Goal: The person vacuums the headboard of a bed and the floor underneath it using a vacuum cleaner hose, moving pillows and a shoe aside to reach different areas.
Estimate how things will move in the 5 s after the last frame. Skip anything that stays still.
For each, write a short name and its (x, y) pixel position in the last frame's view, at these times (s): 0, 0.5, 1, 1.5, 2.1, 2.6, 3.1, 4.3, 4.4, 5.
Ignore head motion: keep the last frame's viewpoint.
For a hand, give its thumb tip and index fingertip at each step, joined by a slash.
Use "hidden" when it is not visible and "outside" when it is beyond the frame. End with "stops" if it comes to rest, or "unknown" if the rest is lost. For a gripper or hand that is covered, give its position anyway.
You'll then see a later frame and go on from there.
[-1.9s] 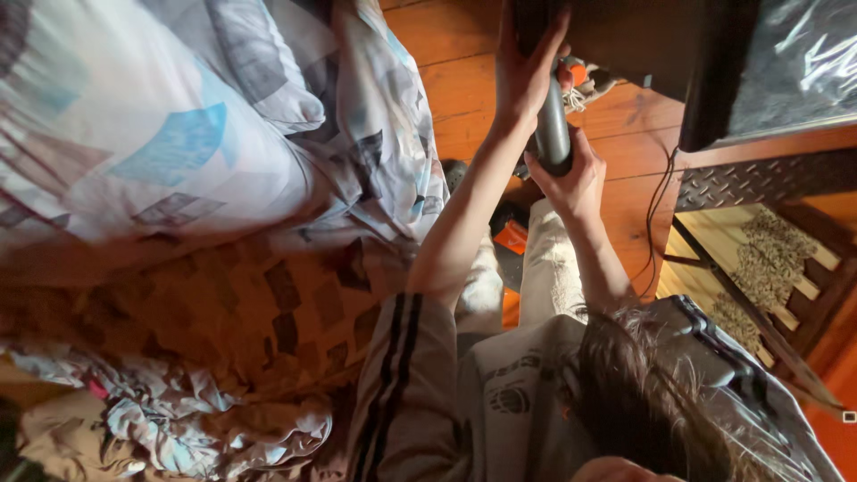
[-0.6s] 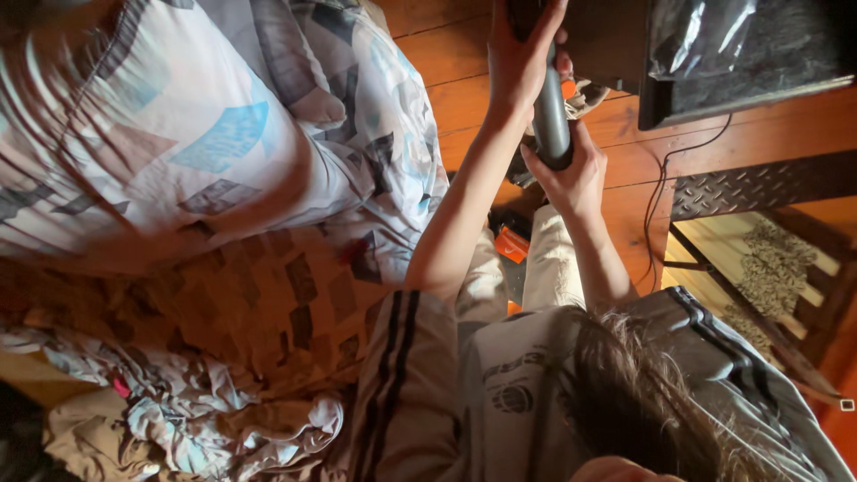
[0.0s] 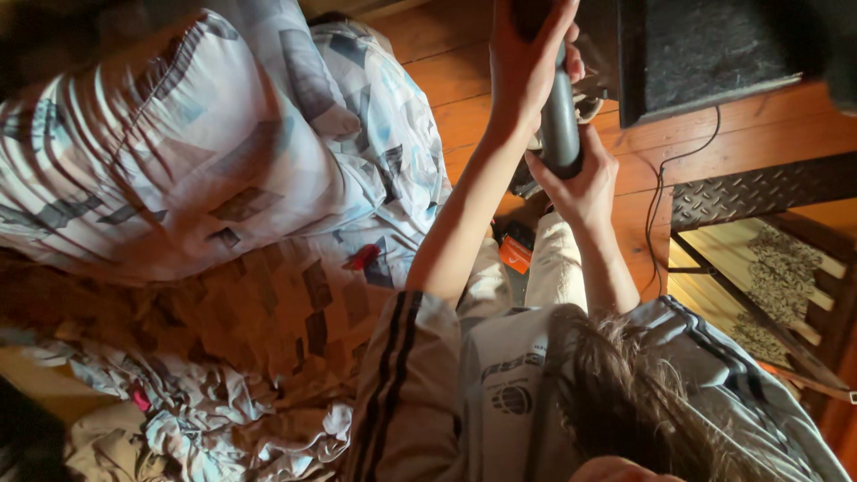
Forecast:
grey vacuum hose with handle and nozzle: (554, 87) (555, 79) (567, 73) (576, 81) (594, 69) outside outside outside outside outside
left hand: outside/(556, 4) outside outside outside outside outside outside outside outside outside
right hand: (530, 155)/(561, 130) (526, 151)/(555, 126) (532, 150)/(560, 123) (540, 160)/(566, 140) (540, 159)/(571, 131) (515, 143)/(553, 104) (462, 120)/(500, 76) (362, 67)/outside (346, 72)/(381, 12) (178, 118)/(211, 58)

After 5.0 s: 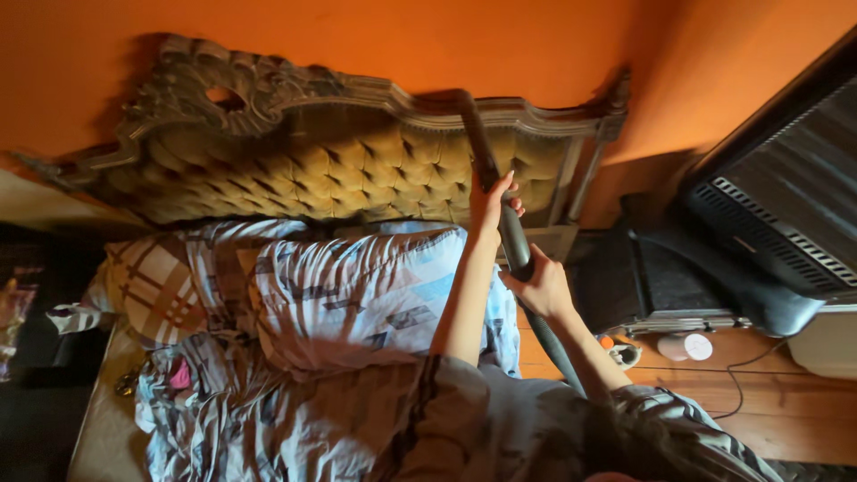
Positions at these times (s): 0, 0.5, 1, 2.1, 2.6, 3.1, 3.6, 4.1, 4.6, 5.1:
grey vacuum hose with handle and nozzle: (508, 221) (469, 212) (499, 164) (547, 54) (555, 56) (571, 65) (577, 73) (585, 78) (602, 85) (614, 87)
left hand: (511, 174)/(494, 166) (468, 163)/(452, 156) (480, 123)/(448, 120) (506, 31)/(459, 49) (514, 31)/(472, 48) (532, 42)/(488, 63) (539, 51)/(499, 71) (549, 56)/(512, 75) (562, 62)/(526, 77) (574, 62)/(540, 75)
right hand: (502, 274)/(519, 259) (466, 267)/(483, 248) (501, 232)/(512, 215) (565, 99)/(564, 115) (573, 104)/(572, 121) (616, 139)/(591, 121) (595, 112)/(590, 117) (600, 121)/(603, 122) (615, 123)/(613, 124) (629, 125)/(630, 124)

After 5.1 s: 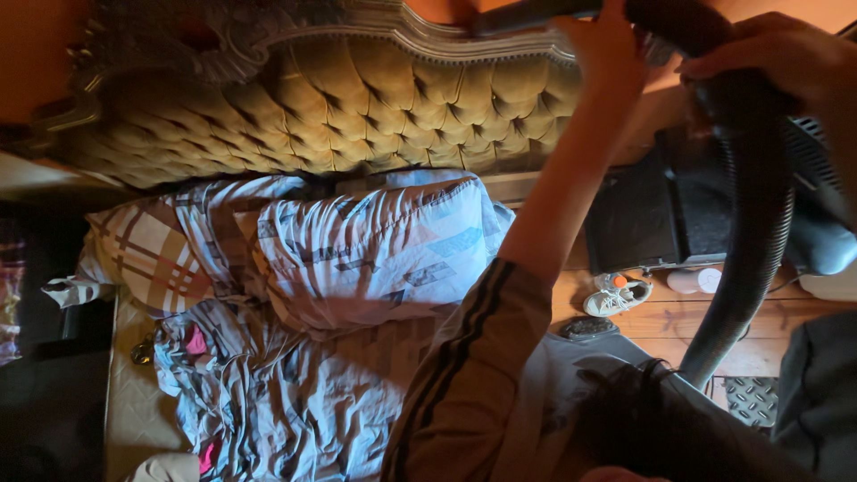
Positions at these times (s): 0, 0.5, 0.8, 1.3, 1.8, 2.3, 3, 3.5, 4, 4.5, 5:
grey vacuum hose with handle and nozzle: (676, 20) (711, 28) (734, 39) (739, 45) (733, 68) (737, 83) (757, 111) (710, 170) (597, 238) (601, 228) (578, 223)
left hand: outside/(574, 1) outside/(606, 6) (668, 8)/(619, 17) (677, 13)/(635, 19) (716, 36)/(666, 22) (683, 50)/(654, 43) (719, 82)/(716, 54) (708, 123)/(698, 100) (616, 201)/(595, 177) (621, 186)/(601, 167) (592, 178)/(568, 158)
right hand: (695, 75)/(692, 69) (722, 75)/(714, 84) (743, 84)/(736, 90) (752, 99)/(741, 102) (742, 123)/(733, 126) (746, 132)/(734, 132) (738, 140)/(756, 125) (689, 237)/(700, 218) (577, 282)/(599, 279) (579, 271)/(599, 272) (560, 273)/(582, 267)

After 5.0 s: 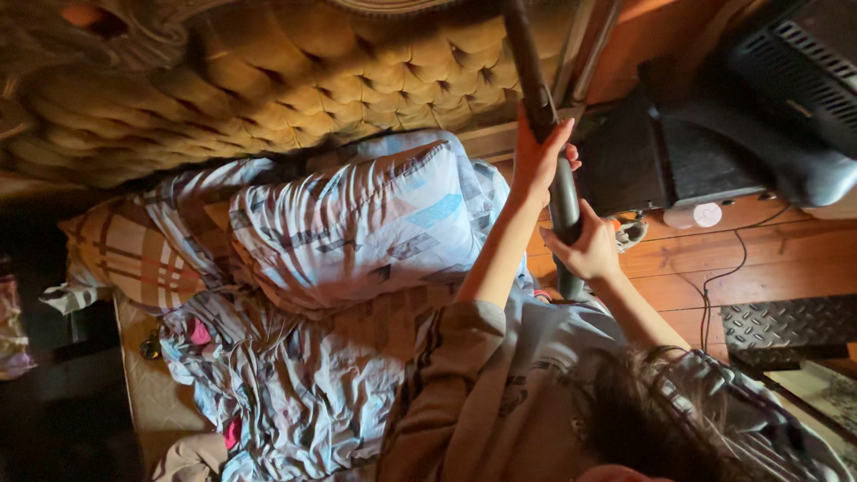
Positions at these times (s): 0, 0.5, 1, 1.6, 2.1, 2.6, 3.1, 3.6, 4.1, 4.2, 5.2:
grey vacuum hose with handle and nozzle: (558, 174) (528, 179) (495, 186) (447, 177) (406, 166) (391, 154) (431, 158) (558, 193) (653, 237) (661, 240) (693, 240)
left hand: (570, 121)/(542, 101) (535, 125)/(513, 112) (496, 132)/(463, 109) (440, 119)/(417, 103) (389, 110)/(357, 86) (372, 99)/(342, 75) (424, 99)/(406, 81) (567, 138)/(552, 131) (678, 194)/(666, 184) (689, 201)/(677, 191) (727, 201)/(709, 197)
right hand: (544, 231)/(567, 221) (517, 235)/(540, 222) (486, 238)/(513, 227) (445, 233)/(472, 215) (414, 225)/(437, 202) (403, 215)/(420, 191) (432, 216)/(454, 201) (540, 248)/(566, 235) (627, 277)/(646, 277) (636, 279)/(651, 286) (668, 294)/(684, 304)

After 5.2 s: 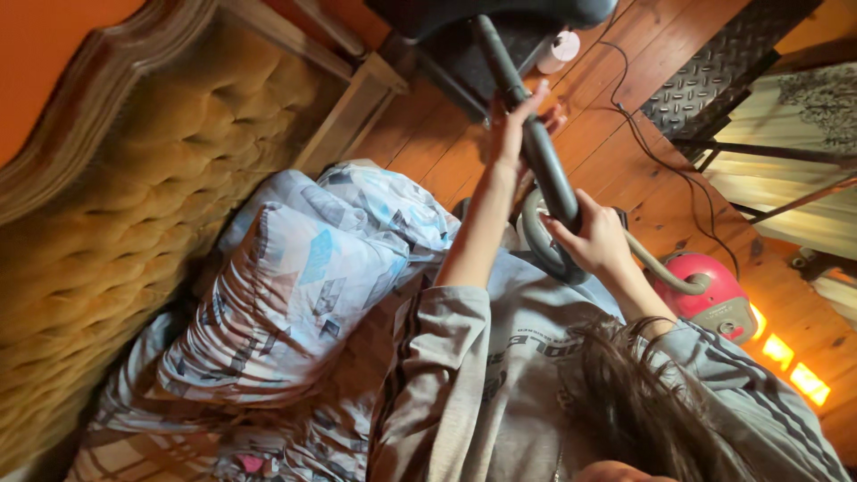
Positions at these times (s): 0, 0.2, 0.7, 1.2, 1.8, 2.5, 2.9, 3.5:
grey vacuum hose with handle and nozzle: (538, 147) (536, 153) (575, 152) (625, 146) (609, 141) (618, 150) (646, 164) (758, 231)
left hand: (543, 86)/(532, 86) (506, 74)/(516, 80) (535, 71)/(529, 74) (572, 73)/(554, 75) (565, 65)/(543, 60) (664, 115)/(626, 71) (579, 125)/(558, 99) (501, 155)/(488, 145)
right hand: (545, 221)/(569, 215) (552, 228)/(572, 218) (598, 221)/(605, 197) (660, 210)/(658, 199) (637, 217)/(632, 202) (555, 227)/(563, 219) (605, 178)/(611, 187) (754, 213)/(754, 217)

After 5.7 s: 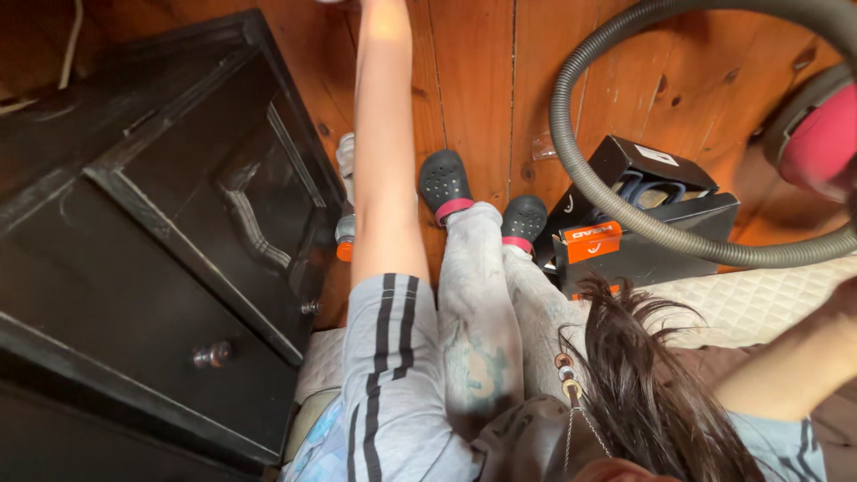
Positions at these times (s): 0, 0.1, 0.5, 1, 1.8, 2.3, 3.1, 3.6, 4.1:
grey vacuum hose with handle and nozzle: (837, 27) (847, 114) (541, 70) (548, 81) (527, 104) (524, 119) (512, 131) (524, 122) (512, 128)
white lace-up sneaker: (347, 161) (347, 161) (347, 161) (433, 131) (512, 171) (515, 227) (499, 156) (674, 92) hidden
right hand: (769, 212)/(832, 182) (733, 192)/(799, 151) (531, 122)/(558, 112) (537, 127)/(560, 115) (527, 138)/(553, 121) (529, 151)/(552, 135) (529, 171)/(553, 154) (527, 165)/(554, 148) (522, 173)/(549, 150)

